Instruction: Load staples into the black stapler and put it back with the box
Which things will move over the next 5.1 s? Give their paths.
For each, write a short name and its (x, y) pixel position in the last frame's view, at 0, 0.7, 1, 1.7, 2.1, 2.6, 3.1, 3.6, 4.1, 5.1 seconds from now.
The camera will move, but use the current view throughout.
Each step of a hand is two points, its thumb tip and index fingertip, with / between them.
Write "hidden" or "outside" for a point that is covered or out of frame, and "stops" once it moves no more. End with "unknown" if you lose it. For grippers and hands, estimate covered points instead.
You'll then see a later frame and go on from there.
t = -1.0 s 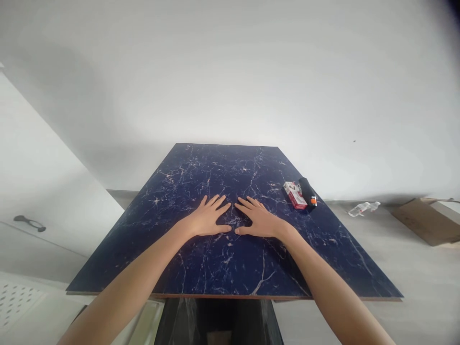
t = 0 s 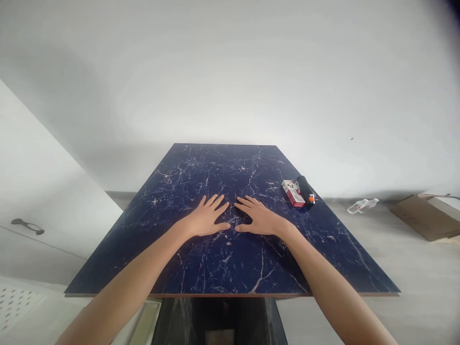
black stapler with orange button: (306, 191) (306, 191) (306, 191) (276, 183) (193, 188) (173, 189) (179, 186) (178, 186) (178, 186) (184, 192)
small red and white staple box: (296, 198) (296, 198) (296, 198) (270, 196) (186, 205) (179, 201) (171, 198) (163, 195) (163, 195) (160, 198)
small white staple box with printed picture: (289, 186) (289, 186) (289, 186) (262, 185) (182, 185) (178, 184) (174, 183) stops
left hand: (230, 225)/(231, 201) (222, 198)/(215, 212) (214, 198)/(216, 199) (211, 193)/(210, 182) (187, 183)/(186, 178) (170, 182)/(177, 183) unknown

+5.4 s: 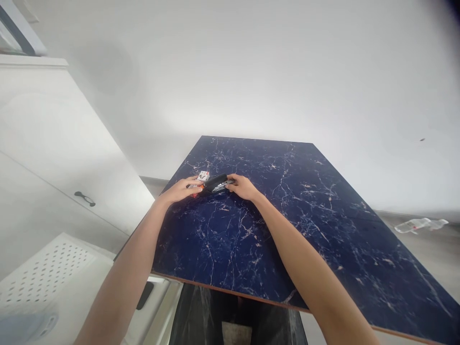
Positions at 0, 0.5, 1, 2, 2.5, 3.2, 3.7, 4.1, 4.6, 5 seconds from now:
black stapler with orange button: (215, 185) (209, 181) (209, 182) (209, 181) (209, 181) (210, 181) (234, 190) (246, 198) stops
small red and white staple box: (194, 189) (190, 185) (189, 186) (187, 185) (188, 186) hidden hidden (229, 204) (222, 196) (222, 197)
small white staple box with printed picture: (203, 176) (203, 176) (203, 176) (203, 176) (203, 176) (205, 174) (233, 181) (244, 187) (241, 185) (241, 185)
silver strip of staples: hidden hidden hidden hidden (227, 186) (227, 186) (246, 196) (256, 205) (256, 210) (256, 210)
left hand: (203, 189)/(206, 183) (202, 189)/(200, 182) (202, 191)/(200, 183) (193, 192)/(193, 179) (187, 177)/(186, 170) (198, 170)/(205, 170) (231, 180)/(238, 183) (238, 191)/(243, 185) (229, 203)/(231, 188) (230, 201)/(232, 194)
right hand: (228, 186)/(224, 180) (234, 182)/(227, 178) (231, 176)/(226, 174) (227, 187)/(224, 181) (231, 180)/(227, 177) (249, 188)/(245, 186) (277, 195)/(273, 192) (271, 202)/(266, 196) (260, 205)/(258, 199) (259, 204)/(258, 201)

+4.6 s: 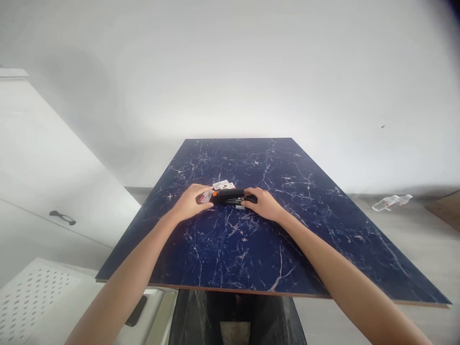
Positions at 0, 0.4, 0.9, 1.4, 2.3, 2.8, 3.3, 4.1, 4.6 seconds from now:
silver strip of staples: (240, 207) (240, 207) (240, 207) (239, 208) (264, 188) (249, 195) (247, 197) stops
right hand: (243, 202)/(241, 196) (242, 201)/(242, 198) (259, 200)/(256, 198) (243, 210)/(243, 212) (262, 190)/(267, 190) (251, 196)/(250, 196) (248, 200)/(249, 199) (251, 209)/(253, 199) (251, 216)/(255, 207)

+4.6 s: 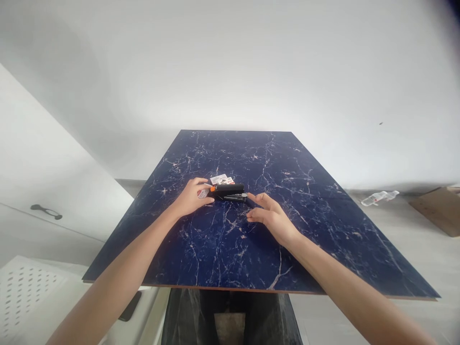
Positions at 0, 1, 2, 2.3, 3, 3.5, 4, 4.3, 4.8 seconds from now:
black stapler with orange button: (229, 192) (229, 193) (233, 198) (233, 198) (233, 197) (239, 199) stops
small red and white staple box: (203, 194) (206, 197) (218, 207) (218, 207) (218, 207) (217, 205) (227, 210) stops
small white staple box with printed picture: (222, 180) (222, 180) (224, 183) (222, 184) (223, 187) (227, 187) (227, 187) (227, 187) (226, 193)
left hand: (214, 199)/(214, 189) (218, 204)/(218, 191) (218, 199)/(225, 186) (211, 191)/(217, 184) (216, 194)/(224, 185) (212, 211)/(214, 198) (231, 225)/(230, 207) (233, 226)/(235, 206) (227, 205)/(234, 192)
right hand: (252, 213)/(256, 204) (251, 203)/(249, 187) (250, 206)/(245, 196) (249, 208)/(243, 199) (228, 221)/(229, 188) (243, 221)/(234, 197) stops

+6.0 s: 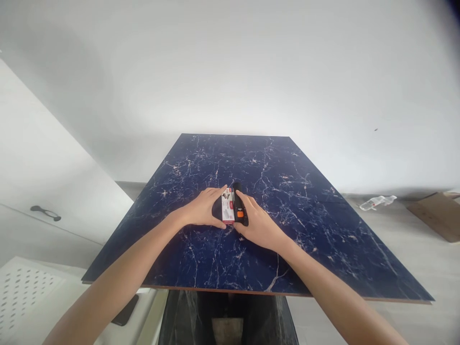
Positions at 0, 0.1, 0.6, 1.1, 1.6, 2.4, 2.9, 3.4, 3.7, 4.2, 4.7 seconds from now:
black stapler with orange button: (239, 202) (241, 203) (291, 183) (322, 176) (323, 181) stops
small red and white staple box: (228, 214) (230, 213) (283, 196) (313, 187) stops
small white staple box with printed picture: (228, 196) (230, 195) (279, 185) (308, 175) stops
left hand: (227, 229)/(229, 186) (230, 228)/(231, 185) (284, 209)/(278, 173) (315, 201)/(305, 167) (239, 209)/(243, 193) (237, 214)/(243, 201) (237, 215)/(242, 200) (238, 215)/(245, 199) (243, 215)/(250, 202) (245, 217)/(248, 211) (241, 204)/(240, 205)
right hand: (239, 223)/(235, 190) (240, 219)/(239, 190) (291, 191)/(291, 177) (322, 179)/(327, 171) (248, 206)/(247, 182) (239, 217)/(233, 198) (240, 214)/(236, 194) (250, 199)/(244, 199) (251, 202)/(245, 203) (248, 207)/(248, 211) (254, 201)/(253, 205)

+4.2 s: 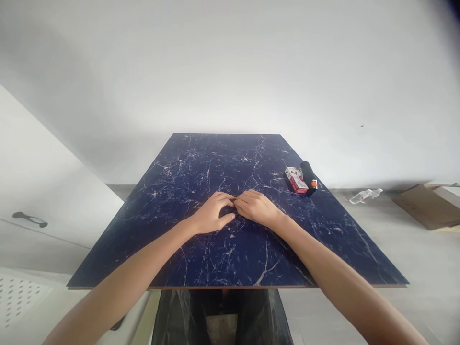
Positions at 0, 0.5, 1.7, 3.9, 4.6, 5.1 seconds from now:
black stapler with orange button: (309, 177) (309, 177) (309, 177) (167, 173) (174, 176) (176, 177)
small red and white staple box: (299, 185) (299, 185) hidden hidden hidden (143, 194)
left hand: (235, 215)/(237, 209) (230, 202)/(230, 203) (226, 208)/(229, 193) (174, 175)/(166, 166) (171, 183)/(175, 167) (173, 182)/(178, 167)
right hand: (238, 205)/(238, 208) (243, 199)/(243, 203) (274, 179)/(273, 171) (183, 167)/(180, 164) (189, 176)/(186, 171) (188, 169)/(187, 170)

